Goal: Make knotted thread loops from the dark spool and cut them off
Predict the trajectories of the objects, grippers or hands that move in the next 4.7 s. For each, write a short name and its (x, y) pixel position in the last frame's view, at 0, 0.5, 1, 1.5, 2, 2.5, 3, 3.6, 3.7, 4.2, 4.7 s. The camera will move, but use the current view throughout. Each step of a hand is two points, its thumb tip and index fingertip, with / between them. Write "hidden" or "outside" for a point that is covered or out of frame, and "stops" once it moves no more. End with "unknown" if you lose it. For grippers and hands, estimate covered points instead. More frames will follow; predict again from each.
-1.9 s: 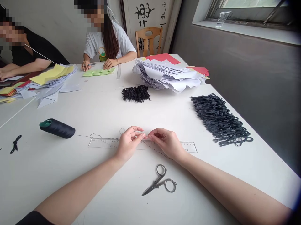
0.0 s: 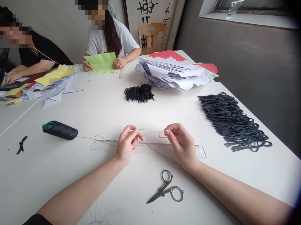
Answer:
length of dark thread with loop: (153, 133) (152, 140) (152, 141) (153, 140) (154, 141) stops
left hand: (139, 129)/(136, 133) (150, 136)/(149, 144) (154, 141)/(155, 146) (154, 143)/(155, 149) (157, 144)/(156, 154) (156, 144)/(156, 151) stops
right hand: (167, 131)/(166, 133) (158, 142)/(156, 143) (160, 141)/(152, 141) (154, 140)/(153, 145) (155, 137)/(155, 144) (157, 135)/(153, 141) (154, 138)/(154, 145) stops

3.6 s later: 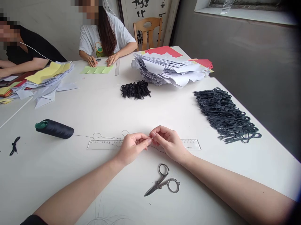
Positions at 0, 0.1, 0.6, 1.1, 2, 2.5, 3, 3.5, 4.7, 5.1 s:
length of dark thread with loop: (151, 137) (151, 137) (151, 137) (151, 137) (151, 138) (152, 138) (150, 138) (150, 134) (175, 116) (164, 124)
left hand: (153, 139)/(153, 146) (153, 139)/(153, 146) (152, 139)/(152, 145) (153, 139)/(153, 146) (152, 140)/(152, 146) (152, 139)/(152, 145) (152, 140)/(151, 147) (149, 136)/(153, 144) (147, 134)/(140, 141) (148, 135)/(140, 141)
right hand: (151, 132)/(152, 138) (151, 132)/(152, 138) (151, 132)/(150, 139) (151, 132)/(152, 139) (151, 132)/(152, 138) (155, 128)/(150, 138) (149, 135)/(150, 140) (153, 131)/(155, 137) (247, 72)/(255, 81) (183, 107)/(178, 111)

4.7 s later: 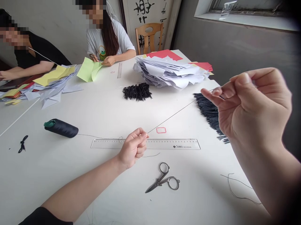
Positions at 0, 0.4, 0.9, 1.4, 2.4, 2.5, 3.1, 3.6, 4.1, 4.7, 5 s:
length of dark thread with loop: (174, 115) (164, 124) (165, 125) (159, 124) (159, 121) (159, 121) (159, 122) (160, 129) (160, 126) stops
left hand: (149, 133)/(142, 139) (149, 133)/(142, 139) (150, 135)/(144, 141) (149, 135)/(147, 140) (139, 135)/(137, 137) (138, 134)/(136, 137) (136, 131)/(132, 133) (155, 144)/(156, 134) (141, 137)/(139, 142) (141, 140)/(138, 142) (140, 139)/(136, 141)
right hand: (236, 76)/(243, 83) (182, 107)/(178, 111) (152, 138)/(148, 135) (160, 121)/(163, 126) (165, 115)/(170, 121) (165, 115)/(170, 121) (166, 118)/(170, 123) (162, 138)/(159, 143) (167, 124)/(165, 130) (169, 120)/(168, 124) (170, 120)/(168, 124)

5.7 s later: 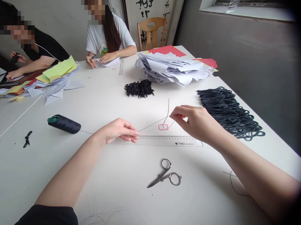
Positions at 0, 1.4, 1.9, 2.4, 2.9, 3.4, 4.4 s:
small metal scissors: (163, 176) (135, 154) (139, 150) (139, 147) (140, 147) (141, 163) (159, 166)
length of dark thread with loop: (163, 121) (162, 129) (160, 128) (160, 129) (160, 129) (151, 125) (154, 126)
left hand: (141, 134)/(137, 136) (139, 129)/(136, 132) (138, 127)/(136, 130) (139, 128)/(136, 131) (139, 127)/(136, 131) (117, 112)/(117, 114) unknown
right hand: (174, 116)/(173, 120) (135, 165)/(145, 160) (136, 159)/(148, 158) (137, 154)/(147, 157) (140, 153)/(145, 157) (144, 174)/(150, 169) (175, 170)/(170, 172)

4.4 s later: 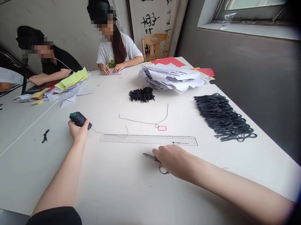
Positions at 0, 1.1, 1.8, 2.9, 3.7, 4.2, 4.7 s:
dark thread spool: hidden (123, 138) (88, 124) (74, 121) (81, 131) (76, 133) (76, 133)
dark thread strand: (118, 136) (146, 121) (127, 125) (148, 104) (147, 113) (150, 119) (164, 141)
right hand: (170, 162)/(165, 164) (168, 116)/(169, 133) (159, 127)/(158, 131) (205, 88)/(207, 92) unknown

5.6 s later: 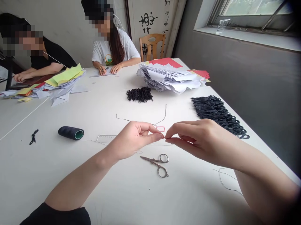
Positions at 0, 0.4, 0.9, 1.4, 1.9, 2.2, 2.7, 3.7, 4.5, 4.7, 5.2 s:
length of dark thread with loop: (154, 124) (154, 124) (154, 124) (154, 124) (154, 124) (154, 124) (154, 124) (157, 123) (147, 128) (146, 129) (149, 124)
dark thread strand: (164, 138) (161, 133) (161, 135) (156, 130) (152, 130) (156, 141) (157, 144) (131, 141) (130, 140) (130, 140) (146, 124)
left hand: (167, 137)/(163, 140) (156, 133)/(152, 136) (157, 134)/(154, 137) (151, 128)/(149, 132) (142, 133)/(139, 137) (162, 142)/(163, 136) (158, 146)/(155, 151) (151, 120)/(151, 121) (145, 109)/(142, 111) (148, 111)/(145, 113) (150, 116)/(150, 121)
right hand: (172, 138)/(169, 140) (178, 133)/(171, 137) (164, 141)/(155, 124) (158, 133)/(154, 123) (162, 124)/(165, 130) (158, 142)/(156, 143) (163, 143)/(162, 147) (166, 106)/(170, 108) (155, 115)/(154, 107) (154, 116)/(154, 115) (152, 115)/(152, 120)

